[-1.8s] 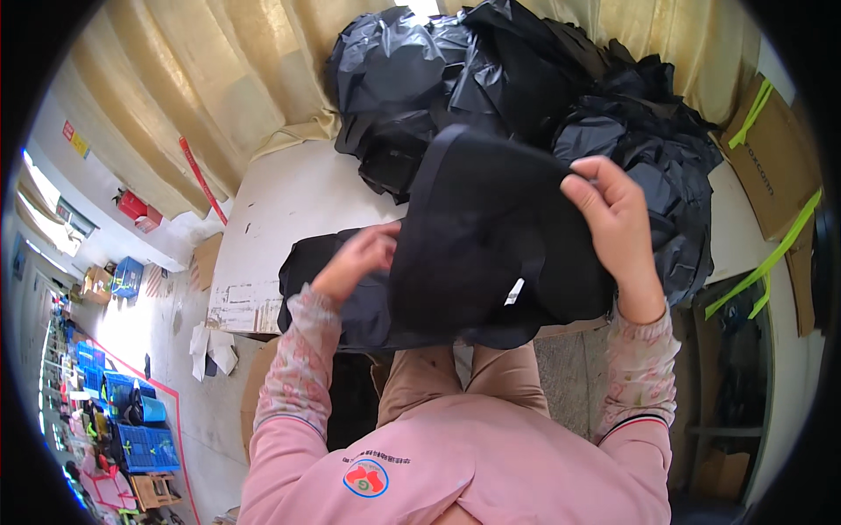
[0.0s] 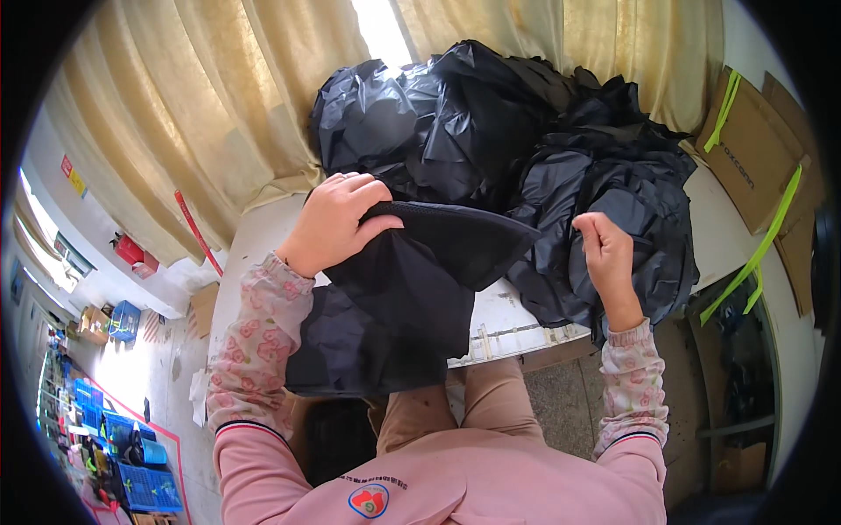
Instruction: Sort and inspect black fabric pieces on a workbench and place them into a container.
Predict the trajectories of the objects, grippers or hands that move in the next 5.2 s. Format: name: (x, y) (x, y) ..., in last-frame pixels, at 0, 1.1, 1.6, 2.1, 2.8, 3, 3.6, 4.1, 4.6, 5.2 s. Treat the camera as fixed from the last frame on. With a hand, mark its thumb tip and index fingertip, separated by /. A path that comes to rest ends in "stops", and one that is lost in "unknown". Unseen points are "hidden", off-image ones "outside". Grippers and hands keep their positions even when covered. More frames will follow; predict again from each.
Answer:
black fabric piece with mesh panel: (418, 269) (364, 254) (344, 262) (383, 241) (380, 290) (358, 329) (414, 320) stops
black fabric piece with mesh panel: (631, 217) (631, 217) (631, 217) (631, 217) (631, 217) (631, 217) (621, 259) (729, 299) (617, 337) (595, 305)
left hand: (402, 224)/(384, 205) (341, 340)/(358, 340) (356, 318)/(330, 305) (364, 365)/(367, 368) (287, 319)/(292, 316) (284, 337)/(275, 333) (350, 309)/(345, 296) (472, 283)/(461, 231) (450, 312)/(460, 293) (454, 272)/(474, 265)
right hand: (574, 224)/(575, 223) (357, 139)/(353, 122) (317, 165)/(344, 138) (373, 113)/(384, 98) (434, 269)/(441, 240) (431, 327)/(438, 309) (654, 291)/(665, 294) (580, 307)/(569, 304) (557, 317)/(561, 315) (549, 280)/(545, 275)

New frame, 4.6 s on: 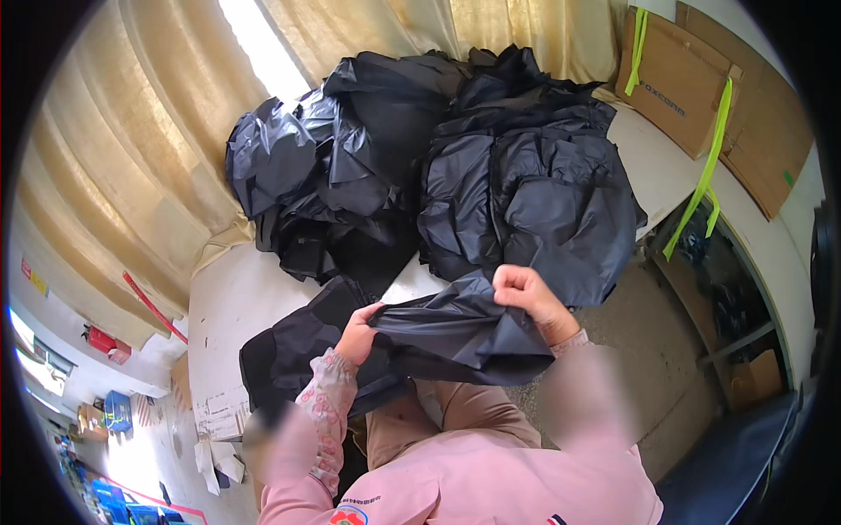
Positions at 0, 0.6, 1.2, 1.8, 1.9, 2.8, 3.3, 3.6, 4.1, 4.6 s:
black fabric piece with mesh panel: (460, 335) (424, 313) (408, 364) (339, 348) (328, 354) (307, 303) (349, 326) (375, 321) (285, 357) (307, 362)
left hand: (391, 325)/(397, 304) (377, 287)/(395, 274) (375, 374)/(410, 330) (322, 296)/(337, 295) (312, 302)/(321, 298) (338, 358)/(343, 339) (264, 373)/(254, 346) (222, 361)/(236, 349) (192, 377)/(187, 368) (389, 405)/(375, 369)
right hand: (489, 304)/(495, 300) (467, 270)/(460, 267) (443, 291)/(440, 276) (415, 297)/(407, 279) (409, 319)/(408, 296) (353, 247)/(373, 229) (403, 268)/(419, 259) (455, 246)/(450, 229) (353, 327)/(352, 292) (353, 328)/(368, 321)

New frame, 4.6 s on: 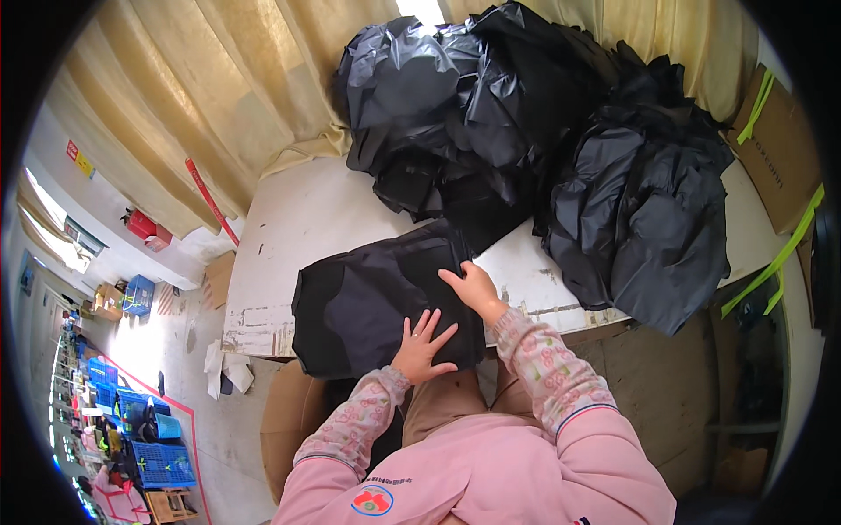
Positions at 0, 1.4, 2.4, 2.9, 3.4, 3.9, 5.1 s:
black fabric piece with mesh panel: (640, 220) (640, 220) (646, 228) (596, 295) (555, 323) (548, 278) (550, 307)
left hand: (456, 369)/(455, 328) (443, 370)/(451, 327) (515, 347)/(527, 324) (568, 306)/(572, 279) (524, 307)/(490, 240) (490, 243)/(504, 242) (536, 261)/(539, 231)
right hand: (445, 277)/(460, 274) (501, 188)/(501, 192) (658, 278)/(664, 278) (603, 327)/(597, 310) (621, 283)/(610, 266) (585, 320)/(576, 266) (559, 263)/(558, 229)

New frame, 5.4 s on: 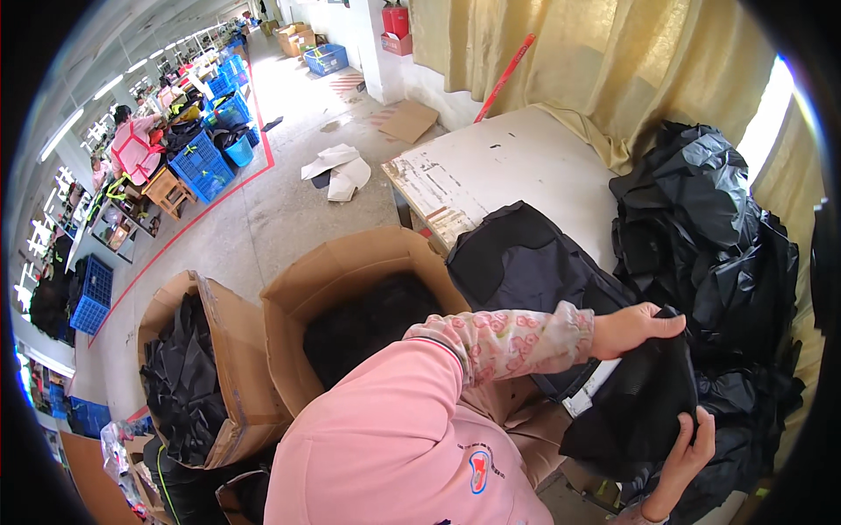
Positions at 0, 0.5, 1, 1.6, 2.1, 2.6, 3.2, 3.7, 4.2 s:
black fabric piece with mesh panel: (641, 400) (617, 434) (622, 406) (706, 354) (650, 372) (643, 325) (553, 289) (561, 296) (561, 287)
left hand: (686, 317)/(679, 340) (678, 362)/(694, 354) (667, 309)/(666, 308) (580, 359)/(590, 390) (621, 370)/(640, 385) (564, 228)/(571, 234) (507, 198)/(508, 177) (509, 394)/(555, 378) (526, 373)/(554, 353)
right hand: (694, 418)/(701, 415) (692, 417)/(693, 419) (692, 420)/(698, 414) (765, 383)/(765, 372) (683, 379)/(687, 376) (688, 412)/(698, 397) (587, 353)/(601, 349) (619, 307)/(618, 314) (561, 331)/(588, 314)

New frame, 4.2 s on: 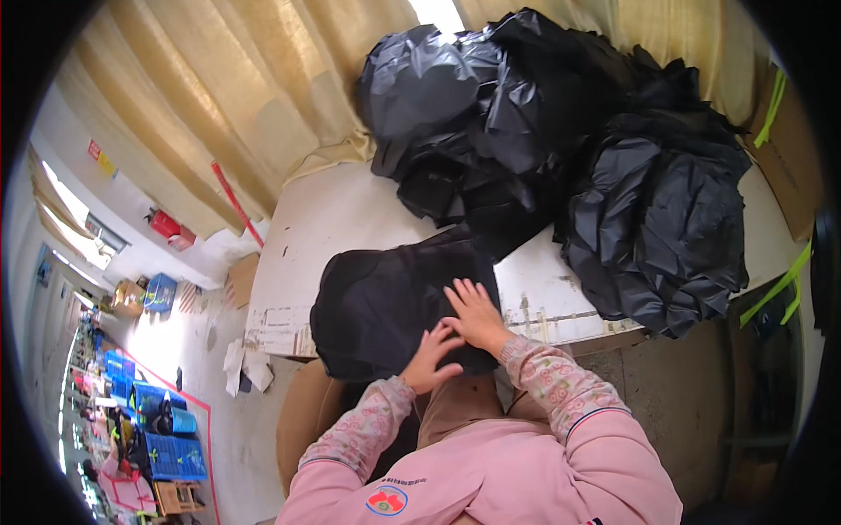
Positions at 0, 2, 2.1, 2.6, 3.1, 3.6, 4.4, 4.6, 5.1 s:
black fabric piece with mesh panel: (657, 230) (604, 309) (577, 315) (548, 353) (587, 343) (600, 329) (600, 340) (549, 352) (525, 356)
left hand: (459, 370)/(459, 335) (553, 341)/(555, 320) (555, 376)/(556, 356) (519, 298)/(510, 251) (523, 336)/(545, 266) (526, 290)/(541, 288) (522, 252)/(544, 247) (447, 233)/(492, 257) (473, 234)/(479, 225)
right hand: (444, 317)/(446, 284) (582, 313)/(575, 313) (578, 300)/(581, 303) (571, 311)/(558, 296) (664, 277)/(620, 274) (650, 269)/(648, 252) (558, 293)/(569, 262) (577, 288)/(580, 272) (573, 314)/(582, 297)

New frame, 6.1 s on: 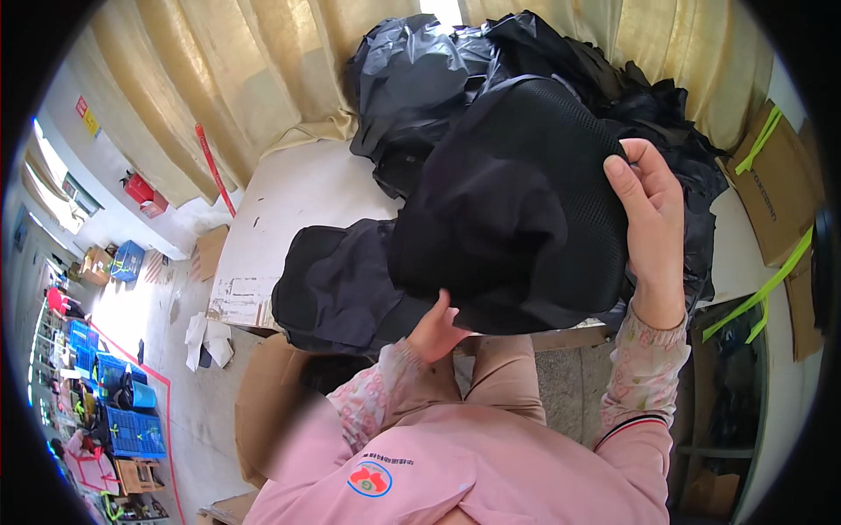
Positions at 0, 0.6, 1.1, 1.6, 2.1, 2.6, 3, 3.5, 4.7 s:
black fabric piece with mesh panel: (513, 210) (452, 284) (470, 224) (437, 207) (439, 203) (319, 235) (362, 259) (363, 282) (399, 274)
black fabric piece with mesh panel: (648, 218) (648, 218) (648, 218) (648, 218) (648, 218) (648, 218) (648, 218) (648, 218) (692, 250)
left hand: (450, 293)/(481, 296) (346, 247)/(402, 252) (358, 225)/(346, 190) (413, 164)/(396, 135) (337, 105)/(330, 87) (373, 305)/(401, 302) (277, 265)/(268, 262) (425, 360)/(430, 313) (486, 245)/(504, 244)
right hand: (609, 159)/(607, 156) (564, 236)/(574, 234) (549, 215)/(547, 191) (563, 217)/(560, 199) (467, 172)/(463, 152) (269, 99)/(282, 93) (443, 273)/(457, 247) (432, 298)/(441, 280) (557, 273)/(546, 270)

